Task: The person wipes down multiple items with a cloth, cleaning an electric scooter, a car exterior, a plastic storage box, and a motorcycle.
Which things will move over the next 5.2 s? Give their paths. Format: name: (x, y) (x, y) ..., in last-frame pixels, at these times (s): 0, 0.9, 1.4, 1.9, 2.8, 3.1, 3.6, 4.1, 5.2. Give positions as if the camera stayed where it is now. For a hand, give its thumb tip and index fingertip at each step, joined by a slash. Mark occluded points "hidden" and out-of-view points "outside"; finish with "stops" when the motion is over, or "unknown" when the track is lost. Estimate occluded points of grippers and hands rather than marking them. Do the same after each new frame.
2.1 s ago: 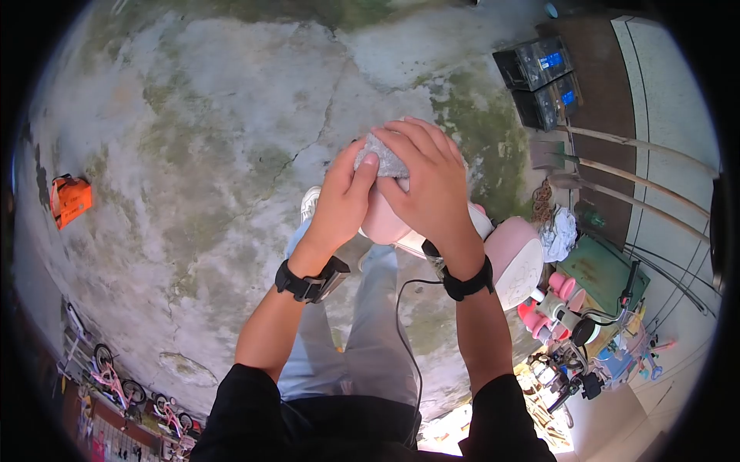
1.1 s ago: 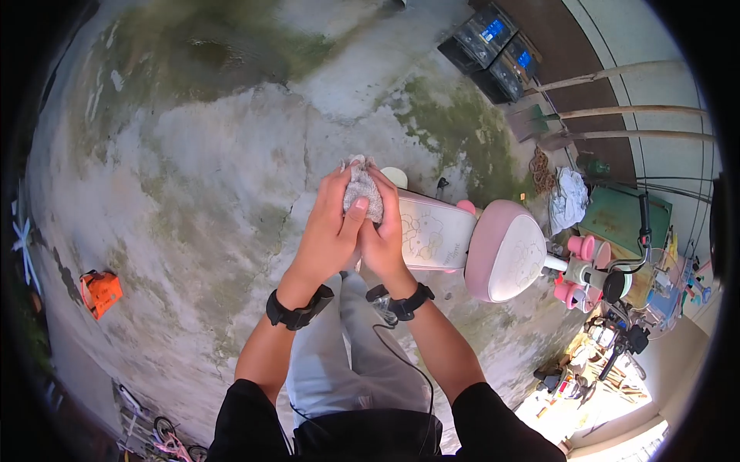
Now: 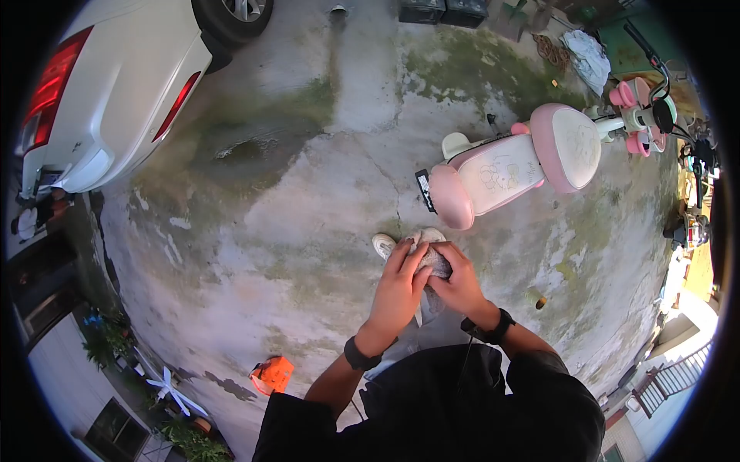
gray cleaning cloth: (431, 263) (150, 69) hidden hidden hidden hidden hidden hidden hidden
left hand: (428, 269)/(425, 242) (156, 80)/(148, 54) unknown
right hand: (428, 275)/(429, 247) (166, 56)/(143, 45) unknown

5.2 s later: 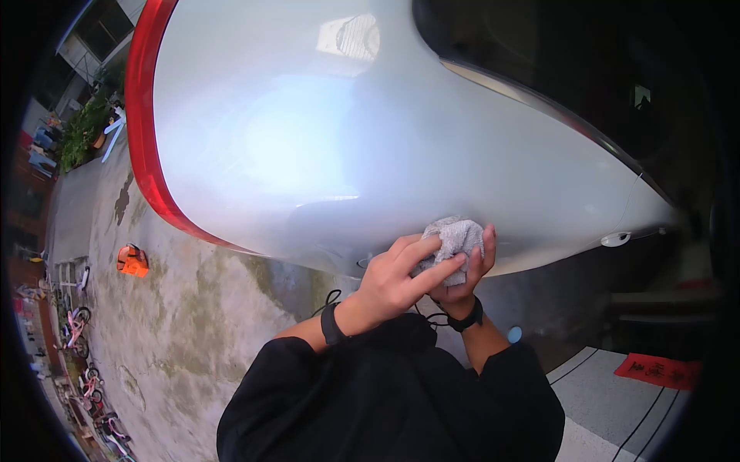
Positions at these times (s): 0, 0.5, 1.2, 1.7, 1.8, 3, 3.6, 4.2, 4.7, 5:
gray cleaning cloth: (454, 243) (334, 251) (298, 270) (424, 258) (474, 259) (541, 260) (459, 277) (539, 278) (454, 298) (398, 292)
left hand: (432, 272)/(459, 256) (316, 272)/(329, 261) (308, 280)/(291, 272) (407, 276)/(423, 262) (451, 275)/(480, 263) (522, 278)/(551, 266) (447, 296)/(461, 279) (532, 284)/(540, 275) (444, 301)/(456, 289) (385, 304)/(398, 287)
right hand: (423, 269)/(469, 249) (316, 268)/(331, 256) (308, 277)/(290, 275) (434, 263)/(425, 255) (480, 264)/(481, 254) (531, 261)/(547, 252) (465, 283)/(468, 273) (536, 284)/(542, 270) (463, 299)/(461, 285) (409, 296)/(400, 281)

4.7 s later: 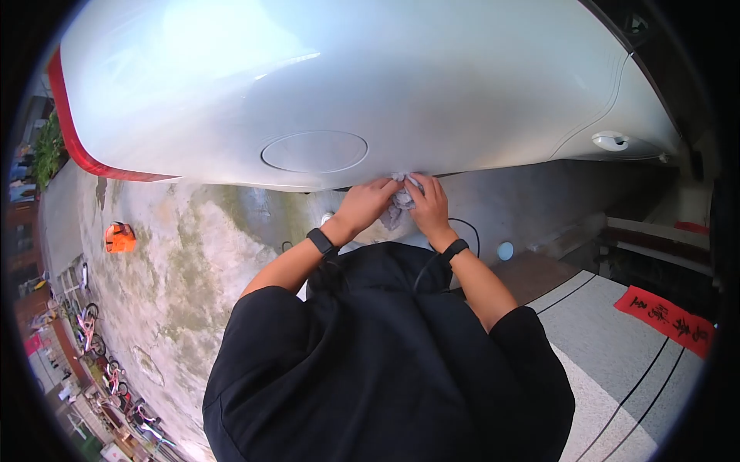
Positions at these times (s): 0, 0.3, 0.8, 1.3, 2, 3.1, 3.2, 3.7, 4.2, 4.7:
gray cleaning cloth: (400, 196) (316, 191) (270, 178) (267, 182) (282, 253) (240, 410) (231, 415) (224, 407) (216, 409) (225, 406)
left hand: (387, 201)/(399, 185) (304, 208)/(309, 183) (265, 195)/(259, 173) (257, 193)/(255, 175) (278, 248)/(288, 238) (237, 406)/(249, 420) (227, 408)/(238, 423) (220, 397)/(229, 410) (209, 401)/(220, 414) (222, 397)/(229, 411)
right hand: (414, 199)/(406, 180) (333, 196)/(313, 176) (290, 187)/(269, 168) (282, 191)/(265, 168) (290, 257)/(293, 241) (235, 408)/(247, 419) (225, 411)/(236, 422) (221, 404)/(224, 415) (214, 406)/(218, 411) (224, 404)/(230, 413)

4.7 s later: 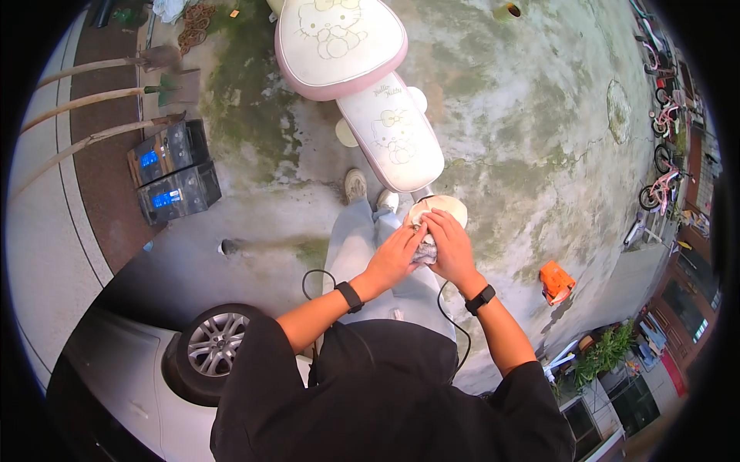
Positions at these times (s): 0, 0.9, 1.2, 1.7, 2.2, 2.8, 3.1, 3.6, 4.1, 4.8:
gray cleaning cloth: (424, 245) (465, 213) (439, 240) (463, 239) (501, 160) (477, 73) (470, 28) (370, 36) (313, 40) outside
left hand: (417, 265)/(425, 225) (455, 241)/(454, 204) (439, 256)/(430, 231) (453, 251)/(453, 239) (494, 172)/(484, 157) (485, 77)/(454, 66) (471, 45)/(444, 32) (383, 42)/(347, 51) (336, 38)/(314, 52) outside/(322, 9)
right hand: (425, 248)/(424, 219) (460, 222)/(461, 196) (447, 251)/(432, 220) (473, 253)/(457, 228) (511, 177)/(488, 141) (509, 84)/(464, 59) (496, 41)/(431, 13) (383, 38)/(343, 44) (333, 35)/(304, 55) outside/(312, 11)

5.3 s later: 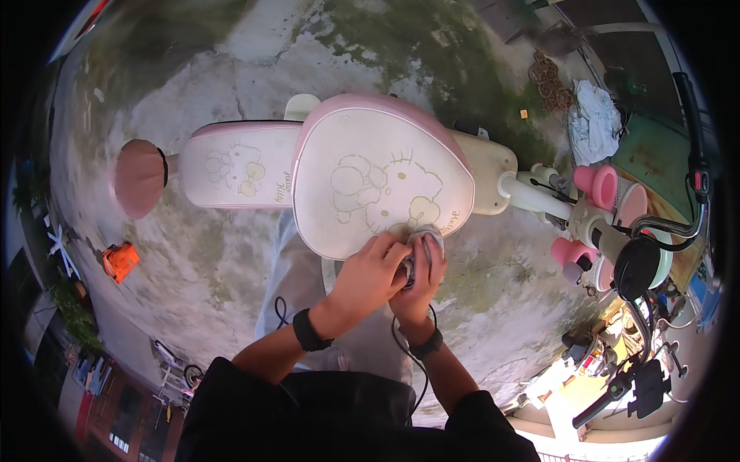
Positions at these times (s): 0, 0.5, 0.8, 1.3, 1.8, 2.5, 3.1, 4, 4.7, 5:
gray cleaning cloth: (419, 254) (287, 167) (304, 238) (214, 226) (228, 151) (184, 152) (264, 226) (366, 334) outside (595, 434)
left hand: (401, 272)/(408, 250) (282, 193)/(272, 167) (299, 265)/(290, 241) (215, 246)/(202, 223) (225, 165)/(217, 145) (181, 172)/(176, 157) (260, 237)/(261, 225) (360, 345)/(365, 326) outside (583, 439)/(601, 430)
right hand: (395, 260)/(415, 237) (282, 186)/(270, 145) (302, 258)/(288, 228) (219, 240)/(199, 215) (230, 166)/(218, 138) (186, 172)/(175, 149) (260, 241)/(255, 214) (355, 346)/(369, 328) outside (583, 438)/(603, 434)

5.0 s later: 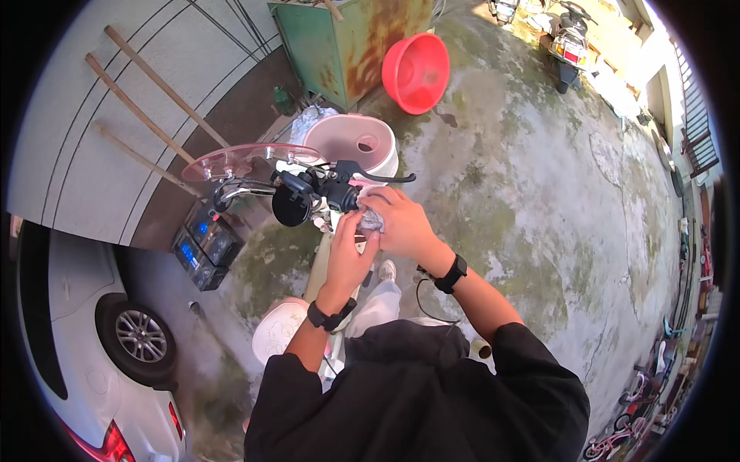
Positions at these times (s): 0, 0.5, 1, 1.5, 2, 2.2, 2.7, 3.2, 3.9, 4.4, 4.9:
gray cleaning cloth: (371, 213) (379, 199) (394, 149) (401, 169) (376, 167) (381, 157) (384, 94) (362, 95) (323, 135) (345, 128) (314, 131)
left hand: (374, 233)/(363, 209) (380, 197)/(366, 193) (425, 173)/(385, 154) (431, 175)/(394, 174) (403, 166)/(366, 167) (401, 155)/(370, 158) (407, 96)/(377, 93) (372, 105)/(357, 99) (337, 140)/(327, 140) (360, 131)/(349, 132) (323, 136)/(312, 137)
right hand: (371, 233)/(364, 203) (380, 210)/(369, 188) (399, 170)/(378, 145) (412, 181)/(390, 172) (385, 179)/(364, 168) (393, 169)/(375, 166) (390, 100)/(376, 103) (370, 98)/(354, 93) (334, 131)/(318, 134) (354, 122)/(338, 126) (322, 127)/(306, 128)

